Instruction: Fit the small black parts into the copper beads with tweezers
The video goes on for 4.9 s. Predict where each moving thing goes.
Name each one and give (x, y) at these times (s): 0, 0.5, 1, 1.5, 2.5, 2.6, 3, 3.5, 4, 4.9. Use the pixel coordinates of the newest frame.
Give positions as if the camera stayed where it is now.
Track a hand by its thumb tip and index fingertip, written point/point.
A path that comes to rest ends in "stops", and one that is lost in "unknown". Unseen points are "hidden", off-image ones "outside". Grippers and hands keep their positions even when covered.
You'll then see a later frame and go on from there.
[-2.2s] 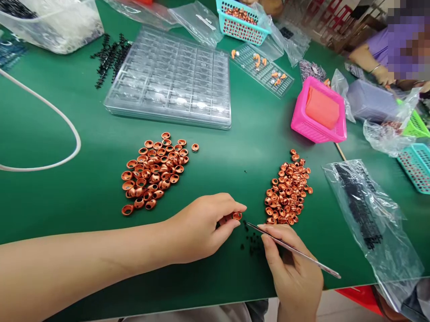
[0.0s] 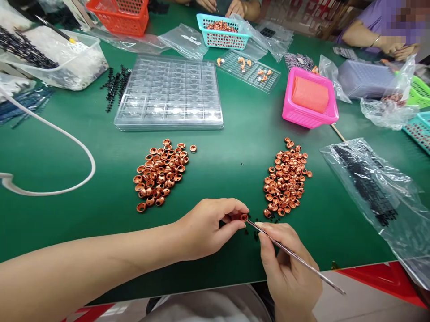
metal tweezers: (296, 257) (295, 260) (289, 264) (288, 266) (289, 265) (289, 265) (277, 267) (289, 266) (300, 262) (292, 265)
right hand: (262, 241)/(263, 234) (262, 241)/(262, 233) (259, 242)/(260, 233) (259, 241)/(260, 233) (259, 243)/(260, 234) (258, 243)/(259, 235) (257, 243)/(252, 237) (259, 241)/(258, 234) (265, 243)/(268, 235) (262, 245)/(261, 238)

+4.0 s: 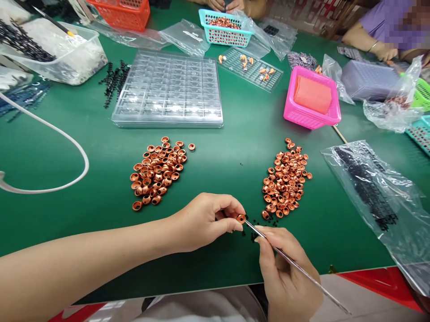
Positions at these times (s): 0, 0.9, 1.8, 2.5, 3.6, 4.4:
metal tweezers: (297, 267) (289, 270) hidden (259, 292) stops
copper bead: (241, 218) (240, 219) (244, 229) (245, 246) stops
left hand: (242, 225)/(243, 223) (238, 225)/(241, 226) (245, 241)/(246, 232) (244, 253)/(247, 252) (239, 252)/(244, 256) (241, 252)/(244, 255)

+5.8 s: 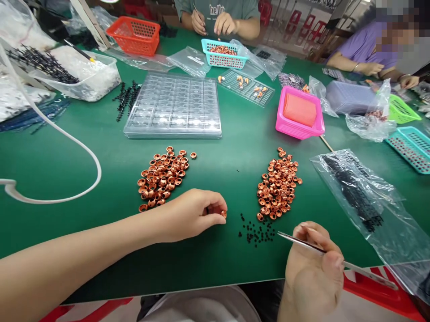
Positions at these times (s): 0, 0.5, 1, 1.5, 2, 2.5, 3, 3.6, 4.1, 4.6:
metal tweezers: (335, 259) (330, 253) (328, 253) (320, 247) (296, 246) (280, 234) (279, 237) (276, 242) (276, 244) hidden
copper bead: (224, 214) hidden hidden hidden (193, 207) stops
copper bead: hidden hidden hidden (253, 206) (242, 212) (230, 219) stops
left hand: (225, 217)/(223, 218) (223, 206)/(227, 201) (261, 215)/(261, 216) (251, 210)/(253, 212) (226, 221)/(234, 230) (228, 222)/(231, 224) (229, 223)/(232, 220) (229, 225)/(232, 221) stops
right hand: (338, 255)/(314, 237) (331, 252)/(311, 236) (329, 251)/(309, 234) (302, 241)/(305, 232) (272, 239)/(272, 228) (261, 226)/(259, 222) (257, 228)/(255, 223) (256, 232)/(255, 225) (257, 233)/(254, 225) unknown

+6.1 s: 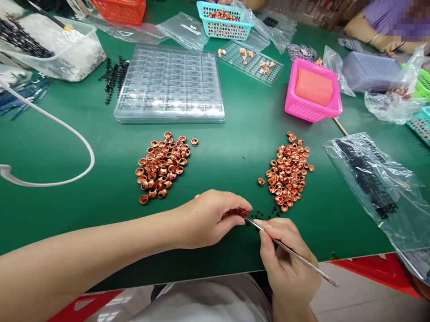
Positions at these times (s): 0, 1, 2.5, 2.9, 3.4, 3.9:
metal tweezers: (292, 252) (293, 253) (286, 259) stops

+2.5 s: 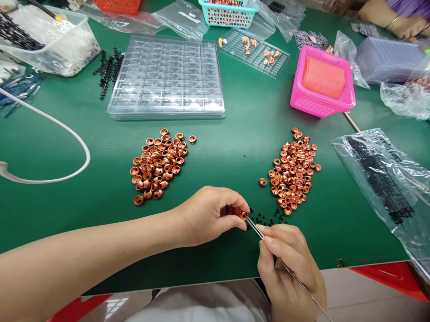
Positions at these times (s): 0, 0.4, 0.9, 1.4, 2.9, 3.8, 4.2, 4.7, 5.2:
metal tweezers: (289, 270) (291, 270) (288, 270) (289, 272) (324, 265) (312, 249) stops
copper bead: (263, 182) (263, 182) (263, 182) (263, 182) (263, 182) (237, 212) stops
left hand: (247, 224)/(247, 219) (247, 225)/(247, 219) (244, 223)/(245, 221) (244, 220)/(246, 222) (249, 194)/(252, 181) (241, 219)/(232, 214) (233, 220)/(234, 213) stops
right hand: (264, 246)/(265, 244) (264, 244)/(264, 243) (262, 245)/(262, 242) (261, 244)/(260, 242) (291, 246)/(299, 245) (282, 235)/(281, 231) (284, 230)/(281, 227) stops

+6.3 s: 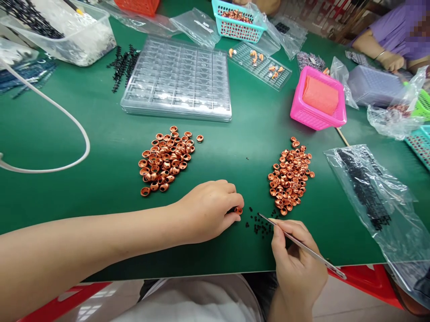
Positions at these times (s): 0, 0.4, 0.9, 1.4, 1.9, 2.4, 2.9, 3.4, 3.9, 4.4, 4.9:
metal tweezers: (302, 246) (304, 270) (297, 263) (294, 264) (291, 267) (290, 267) (293, 268) (298, 261) (300, 266) (313, 261) (318, 266)
copper bead: (239, 210) (245, 216) (247, 216) (247, 216) (247, 215) (247, 216) (248, 215) (248, 220) (251, 220) (252, 220) (238, 207)
left hand: (236, 213)/(238, 213) (242, 218)/(246, 222) (243, 221)/(251, 222) (244, 221)/(252, 221) (246, 219)/(252, 219) (247, 220)/(252, 220) (246, 220)/(252, 220) (246, 219)/(251, 223) (249, 220)/(255, 224) (250, 224)/(255, 226) (236, 209)/(241, 211)
right hand: (276, 228)/(274, 225) (273, 246)/(279, 246) (267, 241)/(270, 239) (265, 241)/(267, 237) (263, 241)/(265, 238) (263, 242)/(265, 240) (263, 242)/(266, 239) (267, 242)/(268, 239) (267, 241)/(270, 239) (287, 242)/(293, 243) (293, 246)/(299, 247)

